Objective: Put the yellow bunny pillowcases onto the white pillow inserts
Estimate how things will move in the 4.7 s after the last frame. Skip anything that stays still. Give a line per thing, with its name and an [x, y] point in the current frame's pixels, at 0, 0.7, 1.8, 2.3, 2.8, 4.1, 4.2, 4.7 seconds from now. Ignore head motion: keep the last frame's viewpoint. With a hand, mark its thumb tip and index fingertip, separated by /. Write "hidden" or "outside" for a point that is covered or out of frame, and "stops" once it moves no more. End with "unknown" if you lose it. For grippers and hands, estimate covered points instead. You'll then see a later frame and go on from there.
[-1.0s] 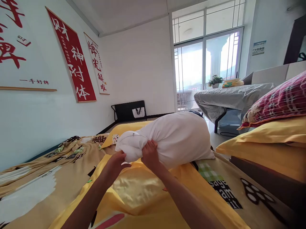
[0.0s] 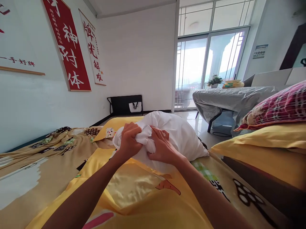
white pillow insert: [168, 135] [161, 124] [149, 142] [167, 178] [168, 176] [163, 171] [163, 170] [172, 172]
yellow bunny pillowcase: [134, 197] [134, 197] [124, 202] [112, 205] [99, 208] [96, 205] stops
left hand: [141, 137]/[136, 140] [148, 136]/[136, 150] [112, 217]/[117, 208] unknown
right hand: [148, 152]/[146, 128] [155, 128]/[155, 125] [112, 129]/[111, 129] [123, 171]/[122, 168] [122, 171]/[122, 166] unknown

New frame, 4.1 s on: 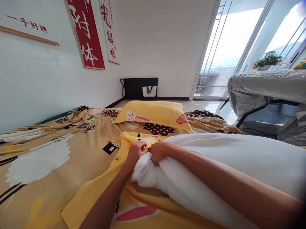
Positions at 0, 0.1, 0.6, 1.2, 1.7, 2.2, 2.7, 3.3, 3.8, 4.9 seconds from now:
white pillow insert: [219, 174] [219, 173] [228, 175] [229, 176] [231, 181] [241, 191] [246, 178] [247, 187] [259, 193] [234, 180]
yellow bunny pillowcase: [131, 194] [132, 194] [134, 194] [132, 200] [143, 219] [138, 225] [136, 202] outside outside hidden
left hand: [147, 150]/[148, 149] [147, 150]/[148, 150] [142, 153]/[143, 149] [137, 186]/[141, 188] [148, 214]/[144, 213] [138, 196]/[131, 204] outside [184, 225]/outside [224, 207]/[229, 216] unknown

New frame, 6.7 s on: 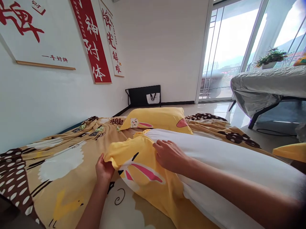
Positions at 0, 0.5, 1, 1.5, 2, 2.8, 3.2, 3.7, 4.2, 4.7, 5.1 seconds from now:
yellow bunny pillowcase: [146, 175] [143, 174] [143, 176] [144, 175] [143, 172] [143, 174] [142, 175] [143, 176] [142, 177] [147, 173] [134, 180]
left hand: [108, 154]/[112, 148] [114, 155]/[118, 151] [113, 157]/[114, 151] [115, 158]/[115, 154] [117, 160]/[117, 152] [115, 159]/[115, 154] [118, 159]/[117, 153] [116, 158]/[119, 154] [119, 152]/[123, 150] [113, 144]/[115, 144] [112, 160]/[109, 160]
right hand: [159, 153]/[157, 152] [127, 145]/[126, 146] [118, 154]/[118, 154] [118, 154]/[118, 155] [116, 148]/[116, 148] [116, 157]/[116, 155] [113, 158]/[115, 157] [126, 163]/[121, 158] [163, 189]/[163, 188] [183, 175]/[186, 177] [151, 192]/[148, 185]

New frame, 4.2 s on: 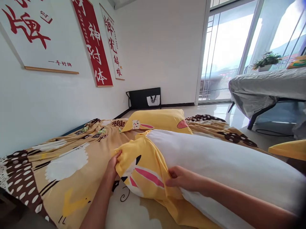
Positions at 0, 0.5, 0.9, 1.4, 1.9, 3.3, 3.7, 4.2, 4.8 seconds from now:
white pillow insert: [222, 170] [222, 170] [222, 170] [222, 170] [222, 170] [232, 181] [224, 182] [230, 177] [221, 173]
yellow bunny pillowcase: [146, 175] [150, 171] [139, 177] [147, 173] [147, 171] [151, 177] [147, 187] [150, 184] [153, 189]
left hand: [123, 152]/[126, 151] [117, 145]/[119, 145] [117, 160]/[113, 160] [114, 158]/[110, 160] [130, 146]/[129, 151] [175, 198]/[171, 188] outside [186, 198]/[175, 197] [183, 167]/[178, 173]
right hand: [167, 185]/[166, 184] [185, 171]/[187, 173] [156, 186]/[152, 180] [160, 147]/[164, 147] [152, 142]/[152, 141] [199, 179]/[182, 173] [185, 185]/[173, 183] [194, 179]/[177, 179] [195, 199]/[192, 200]

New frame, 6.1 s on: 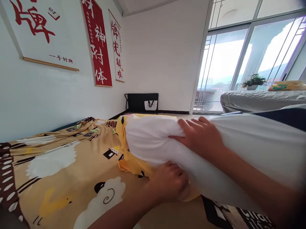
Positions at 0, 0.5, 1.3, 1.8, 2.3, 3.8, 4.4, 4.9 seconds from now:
white pillow insert: [213, 156] [214, 164] [222, 166] [245, 161] [247, 162] [249, 168] [261, 165] [261, 165]
yellow bunny pillowcase: [134, 164] [133, 170] [130, 168] [136, 159] [136, 148] [144, 142] [143, 140] [145, 134]
left hand: [184, 182]/[179, 184] [132, 128]/[130, 131] [129, 125]/[128, 125] [144, 124]/[147, 121] [153, 128]/[155, 126] [168, 139]/[170, 138] [162, 164]/[163, 168] [143, 147]/[145, 143]
right hand: [172, 135]/[181, 130] [177, 153]/[179, 137] [148, 155]/[142, 137] [151, 148]/[148, 136] [157, 142]/[158, 137] [168, 140]/[164, 137] [165, 121]/[159, 115] [162, 114]/[161, 120]

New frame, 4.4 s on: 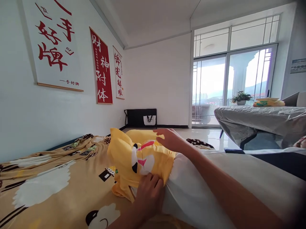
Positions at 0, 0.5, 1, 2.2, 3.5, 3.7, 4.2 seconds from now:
white pillow insert: [225, 188] [225, 188] [225, 188] [225, 188] [207, 173] [211, 175] [221, 178]
yellow bunny pillowcase: [140, 159] [140, 152] [146, 153] [135, 158] [136, 151] [137, 152] [144, 154]
left hand: [158, 185]/[160, 190] [138, 166]/[140, 162] [122, 133]/[120, 140] [113, 138]/[110, 142] [156, 149]/[158, 149] [165, 145]/[167, 144] [154, 162]/[156, 163]
right hand: [158, 139]/[153, 134] [156, 133]/[156, 138] [165, 130]/[165, 136] [159, 147]/[165, 147] [176, 161]/[172, 146] [171, 170]/[167, 157] [175, 159]/[174, 161]

